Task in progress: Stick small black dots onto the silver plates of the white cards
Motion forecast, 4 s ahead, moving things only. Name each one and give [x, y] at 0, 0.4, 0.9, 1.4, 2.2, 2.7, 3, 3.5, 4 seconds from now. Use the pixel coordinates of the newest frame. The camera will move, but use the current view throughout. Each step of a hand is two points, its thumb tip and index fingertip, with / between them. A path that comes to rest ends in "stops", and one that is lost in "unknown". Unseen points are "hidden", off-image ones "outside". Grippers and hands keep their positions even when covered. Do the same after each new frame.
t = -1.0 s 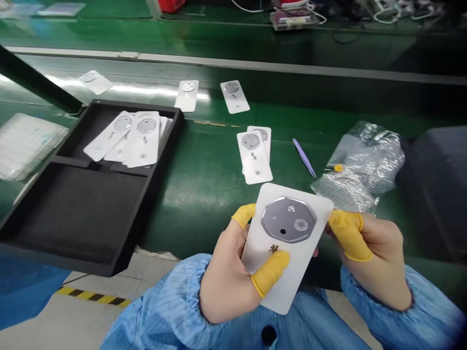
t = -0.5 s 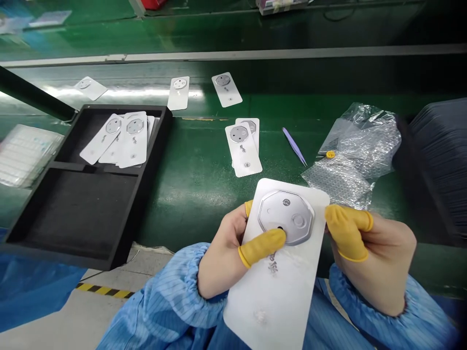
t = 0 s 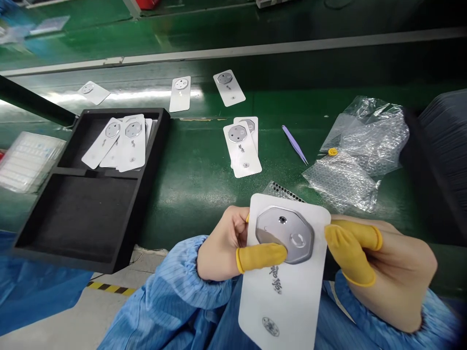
white card with silver plate: [283, 272] [277, 261] [267, 253] [263, 256] [265, 209] [267, 216] [258, 213] [206, 203] [198, 191]
left hand: [291, 259]/[298, 250] [288, 242]/[290, 236] [281, 230]/[282, 234] [265, 201]/[275, 225] [270, 225]/[270, 196] [288, 236]/[291, 199] [277, 226]/[284, 200] [224, 179]/[210, 158] [201, 168]/[199, 155]
right hand: [313, 238]/[331, 261] [312, 210]/[309, 229] [299, 206]/[295, 225] [292, 213]/[309, 231] [273, 220]/[278, 191] [276, 223]/[281, 196] [269, 213]/[270, 197] [286, 182]/[278, 164] [274, 160]/[271, 147]

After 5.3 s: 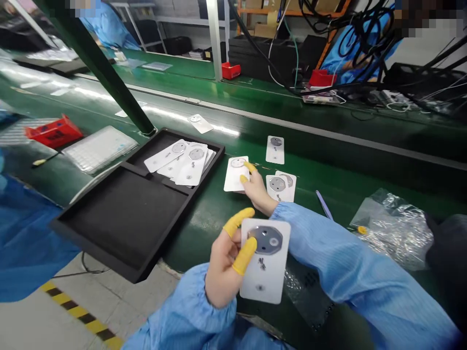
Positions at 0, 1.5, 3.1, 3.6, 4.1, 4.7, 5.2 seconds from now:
white card with silver plate: [236, 174] [187, 172] stops
white card with silver plate: [264, 261] [266, 294] [290, 306] [297, 318] [301, 313] [304, 323] [301, 324]
clear sheet of black dots: [306, 290] [306, 272] [309, 250] stops
left hand: [257, 238]/[249, 212] [290, 287]/[288, 276] [297, 304]/[301, 280] [307, 325]/[308, 281] [310, 329]/[310, 281] [306, 297]/[311, 281] [299, 290]/[304, 292]
right hand: [242, 176]/[244, 158] [332, 286]/[323, 268] [308, 300]/[301, 287] [314, 317]/[302, 290] [314, 321]/[301, 296] [324, 297]/[321, 265] [320, 294]/[336, 267]

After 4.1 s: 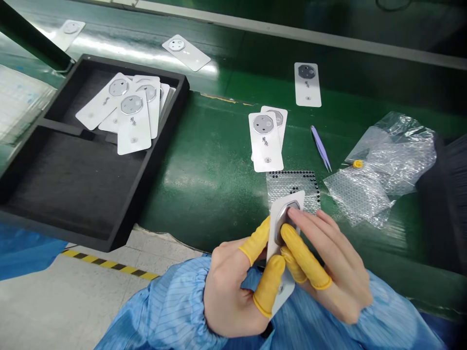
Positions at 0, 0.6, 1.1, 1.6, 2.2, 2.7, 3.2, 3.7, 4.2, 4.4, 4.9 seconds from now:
white card with silver plate: [282, 251] [287, 259] [284, 260] [285, 255] [236, 226] [224, 211] [225, 208] [231, 210] stops
purple tweezers: [320, 148] [320, 148] [320, 148] [320, 148] [323, 146] [294, 158] [253, 196] [252, 197] [253, 198] [256, 199] [313, 138]
left hand: [289, 272]/[291, 230] [284, 248]/[293, 229] [277, 240]/[282, 242] [278, 235]/[287, 239] [250, 198]/[246, 203] [223, 206]/[224, 195] [222, 207]/[224, 198] [219, 216]/[226, 202] [220, 211]/[226, 205] [220, 212]/[228, 204] [233, 213]/[220, 199]
right hand: [295, 261]/[280, 243] [307, 240]/[307, 210] [303, 237]/[327, 209] [297, 240]/[316, 210] [319, 164]/[322, 145] [299, 176]/[284, 156] [269, 206]/[239, 190] [261, 203]/[240, 193] [261, 200]/[243, 198] [262, 203]/[253, 209] [315, 149]/[308, 134]

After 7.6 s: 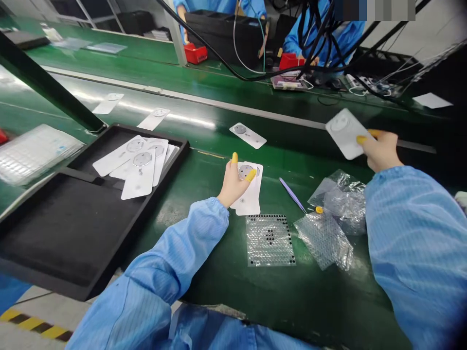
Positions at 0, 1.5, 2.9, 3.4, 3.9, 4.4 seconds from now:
white card with silver plate: [349, 133] [244, 264] [255, 275] [256, 271] [254, 278] [257, 284]
clear sheet of black dots: [269, 240] [268, 257] [265, 260] [265, 260] [265, 260] [262, 266]
left hand: [257, 173]/[239, 155] [250, 269]/[254, 261] [248, 293]/[245, 257] [250, 295]/[244, 257] [247, 291]/[243, 254] [247, 295]/[241, 256]
right hand: [346, 135]/[347, 131] [256, 272]/[248, 259] [264, 285]/[249, 273] [254, 285]/[250, 271] [253, 287]/[244, 260] [250, 299]/[246, 269]

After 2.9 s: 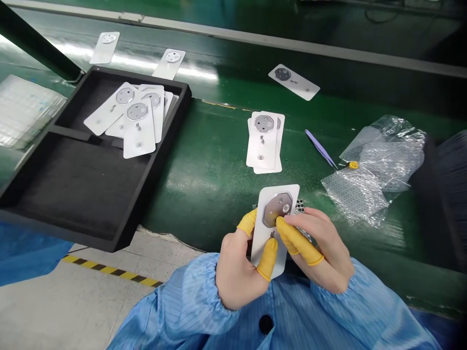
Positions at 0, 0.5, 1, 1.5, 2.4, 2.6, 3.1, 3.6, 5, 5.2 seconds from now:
white card with silver plate: [274, 230] [274, 227] [273, 232] [277, 236] [231, 224] [226, 221] [245, 238] [256, 248] [265, 247] [264, 251]
clear sheet of black dots: [301, 214] [301, 214] [301, 214] [292, 221] [282, 230] [285, 232] [290, 219] [293, 207] [287, 218] [287, 218]
left hand: [277, 247]/[273, 212] [279, 249]/[272, 213] [276, 245]/[269, 210] [279, 249]/[269, 211] [239, 206]/[233, 203] [232, 204]/[228, 185] [272, 226]/[265, 218] [273, 232]/[278, 229] [273, 240]/[267, 242] [270, 244]/[266, 247]
right hand: [297, 240]/[284, 228] [284, 240]/[280, 226] [281, 241]/[272, 215] [280, 252]/[278, 224] [293, 229]/[299, 208] [300, 227]/[296, 214] [304, 227]/[293, 217] [286, 230]/[274, 221] [296, 247]/[266, 229] [290, 251]/[261, 231]

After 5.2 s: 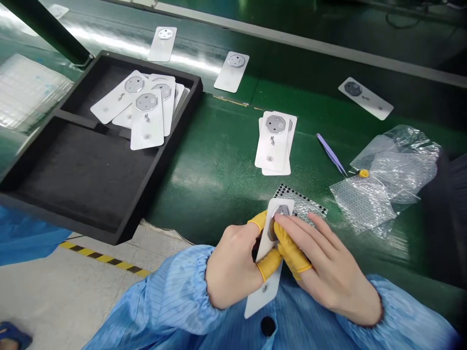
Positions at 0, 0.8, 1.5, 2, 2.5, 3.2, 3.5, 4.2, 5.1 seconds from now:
white card with silver plate: [270, 255] [283, 259] [270, 146] [282, 144] stops
white card with silver plate: [365, 98] [365, 98] [395, 91] [393, 102] [317, 132] [272, 229] [297, 242] [284, 230] [240, 210]
clear sheet of black dots: [301, 204] [301, 204] [301, 204] [301, 204] [301, 204] [312, 229] [323, 237] [302, 222] [289, 228]
left hand: [279, 249]/[275, 251] [291, 238]/[291, 246] [270, 124]/[263, 111] [284, 133]/[273, 111] [332, 133]/[284, 91] [282, 218]/[275, 219] [291, 219]/[285, 228] [282, 227]/[286, 225] [244, 212]/[222, 176]
right hand: [300, 258]/[272, 236] [300, 234]/[319, 205] [377, 109]/[390, 90] [398, 94]/[403, 90] [332, 153]/[320, 137] [325, 251]/[318, 239] [346, 263]/[335, 239] [293, 231]/[283, 221] [289, 221]/[284, 209]

